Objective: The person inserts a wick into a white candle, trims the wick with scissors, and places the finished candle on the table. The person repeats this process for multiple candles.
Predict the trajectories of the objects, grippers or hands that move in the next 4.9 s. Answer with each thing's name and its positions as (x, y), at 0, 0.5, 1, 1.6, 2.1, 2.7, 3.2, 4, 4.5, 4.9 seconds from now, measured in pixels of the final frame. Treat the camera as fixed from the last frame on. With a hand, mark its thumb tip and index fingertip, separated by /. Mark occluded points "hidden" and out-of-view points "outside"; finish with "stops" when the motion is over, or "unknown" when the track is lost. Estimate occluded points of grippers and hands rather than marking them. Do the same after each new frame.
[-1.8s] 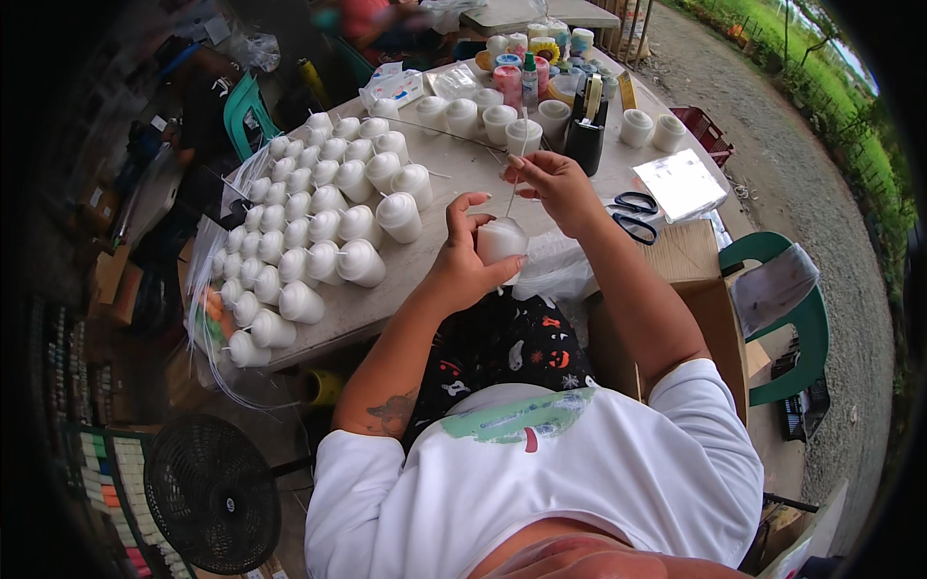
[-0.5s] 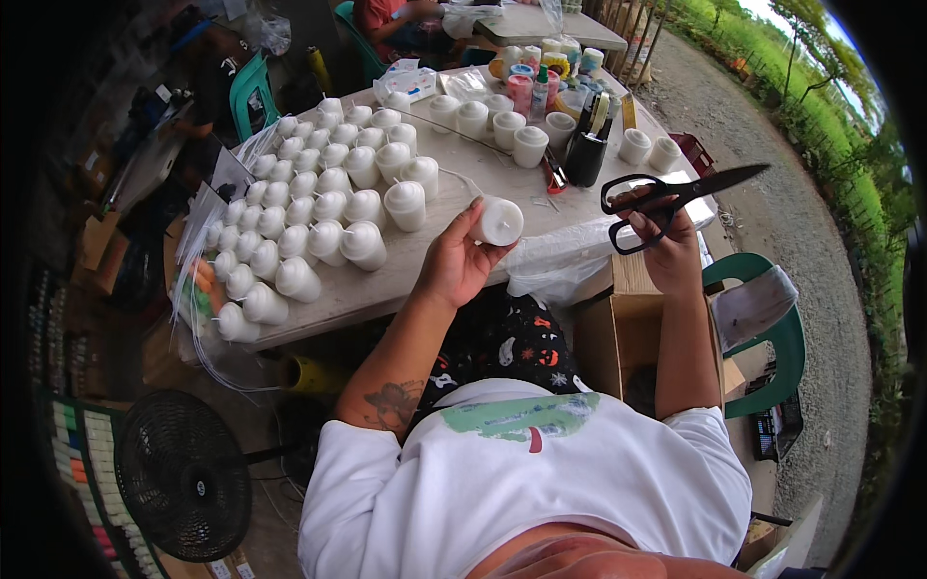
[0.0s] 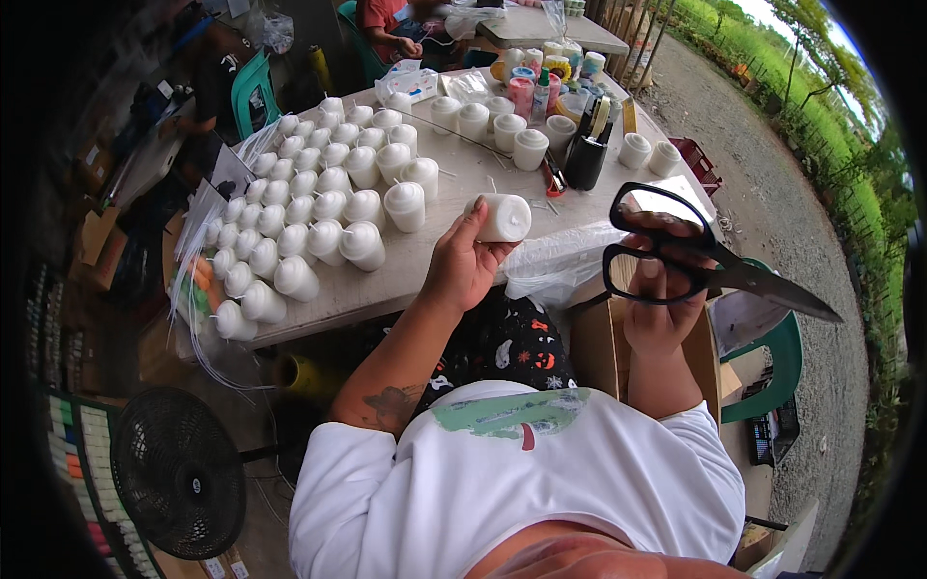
white candle: (504, 217) (504, 225) (479, 309) (434, 251) (418, 235) (401, 217) stops
white candle: (530, 149) (530, 149) (530, 149) (530, 149) (530, 149) (530, 149) (530, 149) (528, 149) (534, 164) (481, 245)
black-handled scissors: (713, 266) (670, 231) (551, 312) (597, 229) (616, 211) stops
white wick string: (492, 184) (487, 168) (492, 205) (385, 176) (381, 174) (517, 248) (519, 227) (606, 282) (599, 254) (519, 254)
left hand: (479, 200)/(503, 198) (493, 216)/(495, 194) (468, 328)/(503, 220) (455, 276)/(426, 197) (411, 233)/(402, 191) (497, 277)/(494, 263) (485, 269)/(482, 256) (535, 170)/(502, 141) (534, 189)/(521, 141) (488, 272)/(465, 213)
right hand: (606, 265)/(628, 235) (594, 269)/(602, 234) (562, 342)/(547, 335) (603, 260)/(613, 249) (635, 223)/(633, 205) (536, 231)/(525, 232) (533, 243)/(531, 231) (602, 256)/(596, 249) (597, 264)/(598, 255) (535, 278)/(536, 259)

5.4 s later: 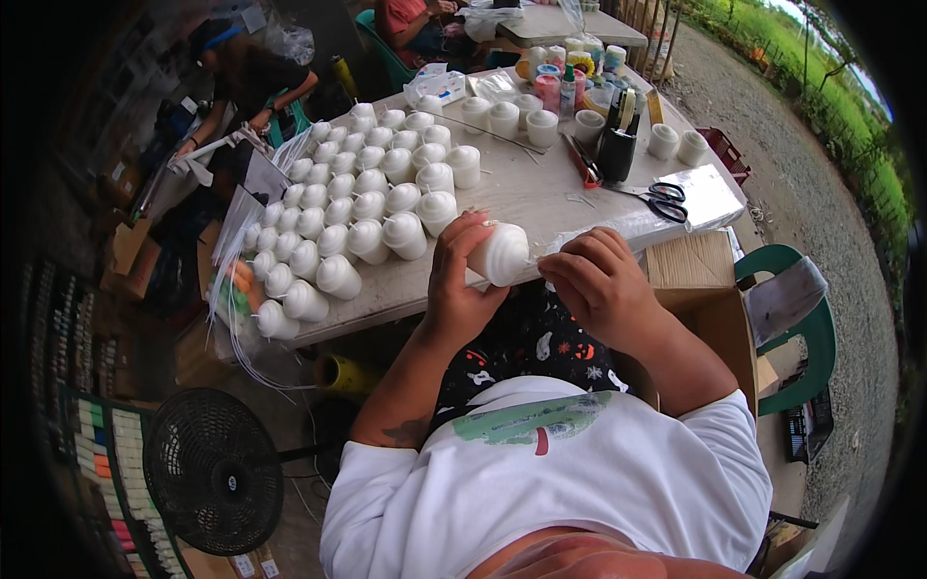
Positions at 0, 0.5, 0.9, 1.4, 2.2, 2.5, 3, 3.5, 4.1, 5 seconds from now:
white candle: (498, 253) (497, 259) (499, 268) (498, 266) (500, 264) (507, 270) (514, 272) (515, 273) (515, 274) (502, 251)
white wick string: (535, 261) (548, 261) (547, 269) (558, 266) (552, 268) (553, 273) (558, 278) (559, 279) (559, 281) (591, 234)
left hand: (509, 272)/(490, 230) (517, 294)/(496, 233) (513, 307)/(499, 246) (513, 306)/(488, 242) (512, 306)/(485, 239) (514, 308)/(491, 241) (519, 313)/(499, 240) (515, 312)/(493, 242) (518, 312)/(496, 241) (508, 272)/(495, 205)
right hand: (552, 281)/(547, 261) (571, 276)/(568, 264) (567, 278)/(565, 269) (581, 276)/(578, 265) (569, 280)/(565, 270) (568, 283)/(563, 274) (567, 288)/(561, 278) (568, 289)/(568, 278) (569, 287)/(566, 279) (624, 251)/(622, 245)

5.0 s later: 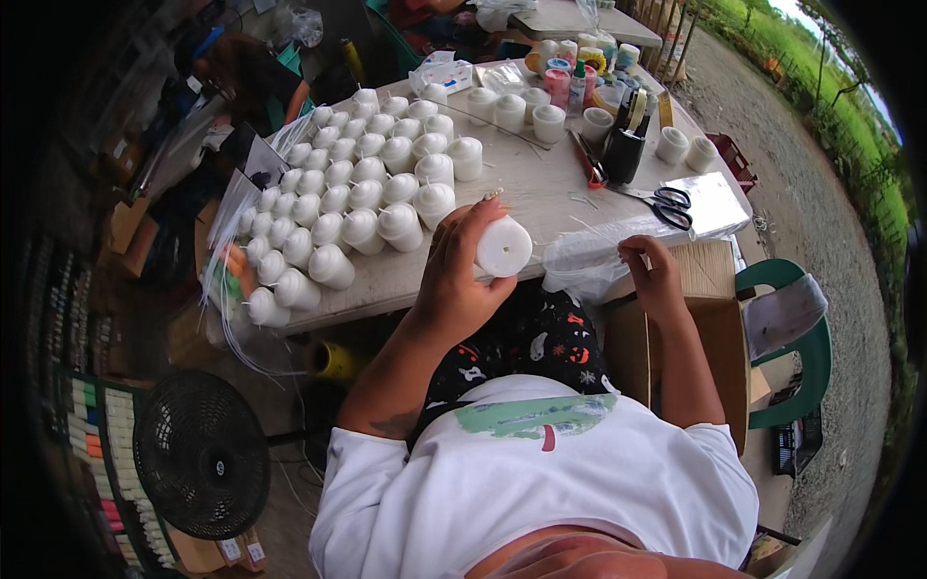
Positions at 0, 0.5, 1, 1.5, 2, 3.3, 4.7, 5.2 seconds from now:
white candle: (501, 248) (492, 241) (435, 252) (428, 276) (436, 270) (449, 276) (430, 292) (431, 299)
white wick string: (594, 232) (561, 214) (556, 207) stops
thin metal rod: (492, 126) (492, 126) (492, 126) (485, 118) (485, 116) (510, 304) (487, 254) (494, 274)
left hand: (506, 267)/(497, 199) (504, 262)/(487, 203) (436, 267)/(414, 218) (436, 297)/(415, 242) (464, 294)/(440, 248) (460, 285)/(454, 245) (460, 290)/(424, 257) (466, 295)/(427, 263)
right hand: (626, 252)/(625, 245) (591, 235)/(589, 227) (556, 153)/(561, 152) (545, 142)/(548, 141) (558, 148)/(557, 146) (672, 314)/(645, 291) (673, 274)/(666, 259) (675, 288)/(669, 273)

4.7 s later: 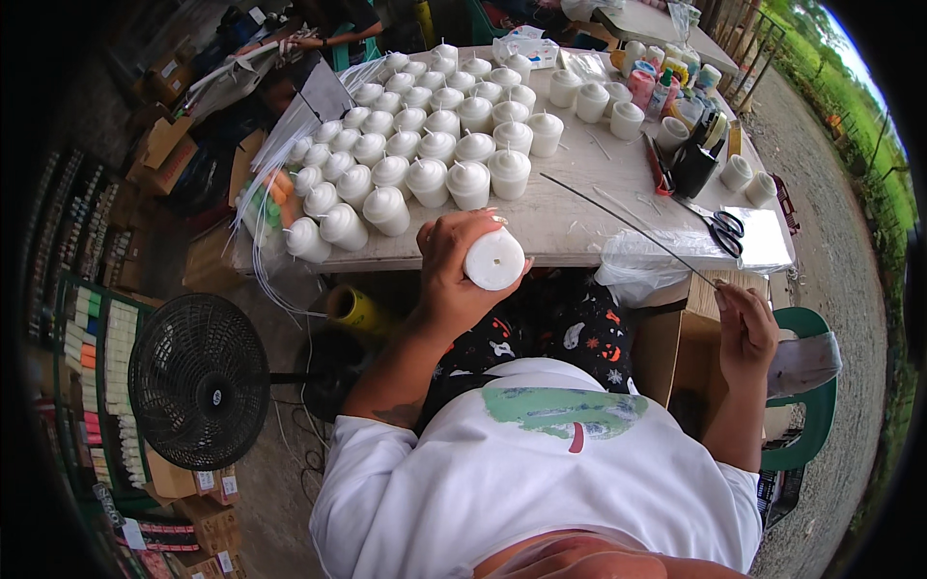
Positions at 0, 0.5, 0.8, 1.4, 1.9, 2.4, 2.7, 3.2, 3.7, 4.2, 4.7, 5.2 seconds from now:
white candle: (494, 261) (495, 267) (493, 258) (572, 295) (503, 268) (511, 255) (506, 236) (517, 241) (519, 243) (532, 247) stops
white wick string: (623, 207) (623, 207) (623, 207) (623, 207) (623, 207) (603, 203) (604, 217) (570, 274) (570, 275) (570, 267) stops
thin metal rod: (632, 227) (631, 245) (608, 290) (614, 304) (628, 171) (604, 140) stops
left hand: (521, 265)/(499, 223) (528, 271)/(503, 229) (513, 261)/(498, 222) (572, 309)/(591, 273) (522, 287)/(509, 235) (536, 285)/(516, 231) (461, 211)/(521, 226) (468, 218)/(531, 225) (476, 223)/(523, 223) (492, 227)/(537, 227) (491, 227)/(530, 225) (494, 228)/(525, 222)
right hand: (723, 299)/(722, 282) (722, 312)/(723, 296) (705, 326)/(707, 314) (637, 341)/(621, 311) (675, 211)/(672, 199) (615, 209)/(619, 206) (618, 240)/(621, 233) (585, 295)/(594, 287) (577, 297)/(586, 289) (564, 285)/(572, 265) (577, 287)/(581, 277) (584, 288)/(587, 277)

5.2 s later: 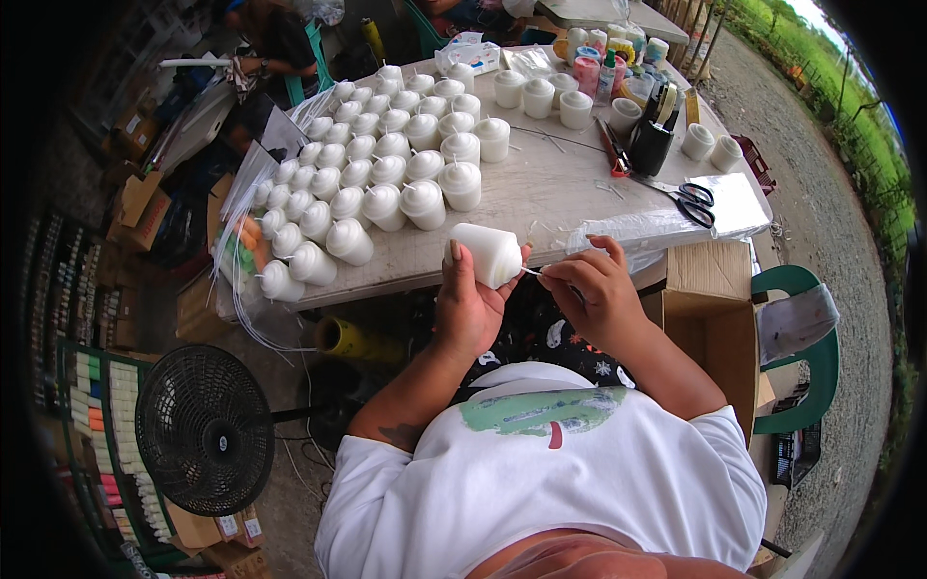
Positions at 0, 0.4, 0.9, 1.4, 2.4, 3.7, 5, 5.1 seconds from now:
white candle: (487, 255) (487, 256) (494, 258) (496, 258) (480, 259) (569, 166) (512, 240) (505, 248)
white wick string: (530, 271) (530, 274) (532, 274) (535, 273) (542, 272) (580, 289) (597, 258) (584, 259)
left hand: (450, 243)/(482, 231) (451, 244)/(482, 232) (460, 246)/(490, 236) (468, 254)/(491, 233) (502, 270)/(482, 223) (531, 274)/(530, 280) (510, 265)/(502, 213) (506, 272)/(494, 220)
right hand: (550, 287)/(550, 276) (547, 289)/(546, 278) (549, 290)/(543, 278) (549, 289)/(541, 278) (601, 306)/(594, 291) (621, 300)/(622, 296) (636, 286)/(639, 278) (625, 290)/(627, 282)

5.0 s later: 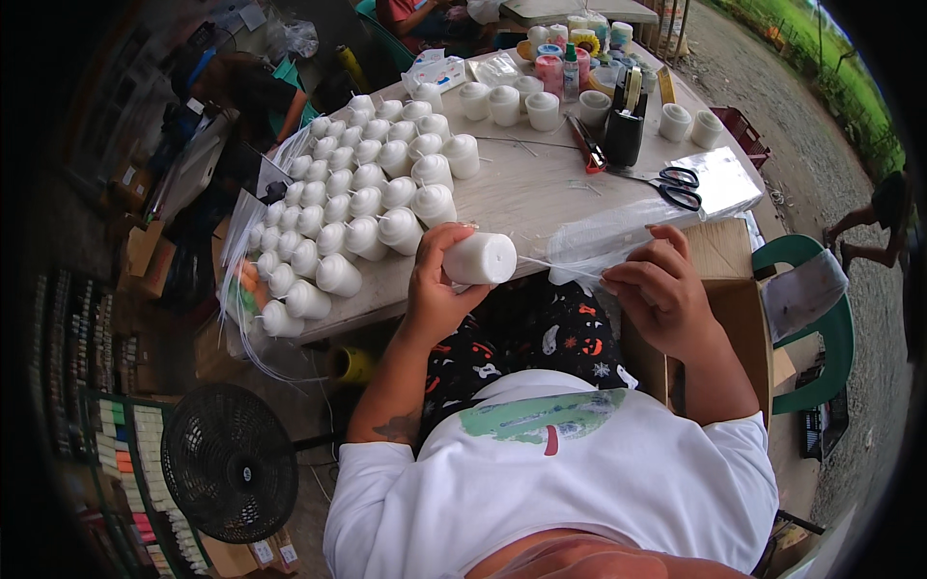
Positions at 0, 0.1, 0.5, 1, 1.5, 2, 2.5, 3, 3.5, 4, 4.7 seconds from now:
white candle: (481, 259) (474, 267) (465, 276) (481, 286) (480, 284) (508, 284) (522, 274) (501, 264) stops
white wick string: (561, 268) (546, 271) (524, 288) (526, 292) (540, 275) (564, 270) (579, 272) (552, 265) (534, 266) stops
left hand: (490, 280)/(471, 232) (486, 288)/(464, 240) (484, 293)/(461, 248) (494, 303)/(480, 257) (500, 300)/(480, 251) (529, 313)/(504, 249) (518, 300)/(477, 228) (454, 245)/(492, 226) (463, 252)/(502, 237) (452, 251)/(491, 234) (455, 252)/(494, 238)
right hand: (612, 287)/(612, 279) (599, 293)/(598, 286) (574, 311)/(570, 298) (546, 305)/(540, 291) (563, 297)/(562, 273) (560, 284)/(559, 269) (549, 283)/(545, 235) (523, 289)/(528, 227) (540, 284)/(533, 273) (551, 259)/(549, 260) (545, 272)/(537, 263)

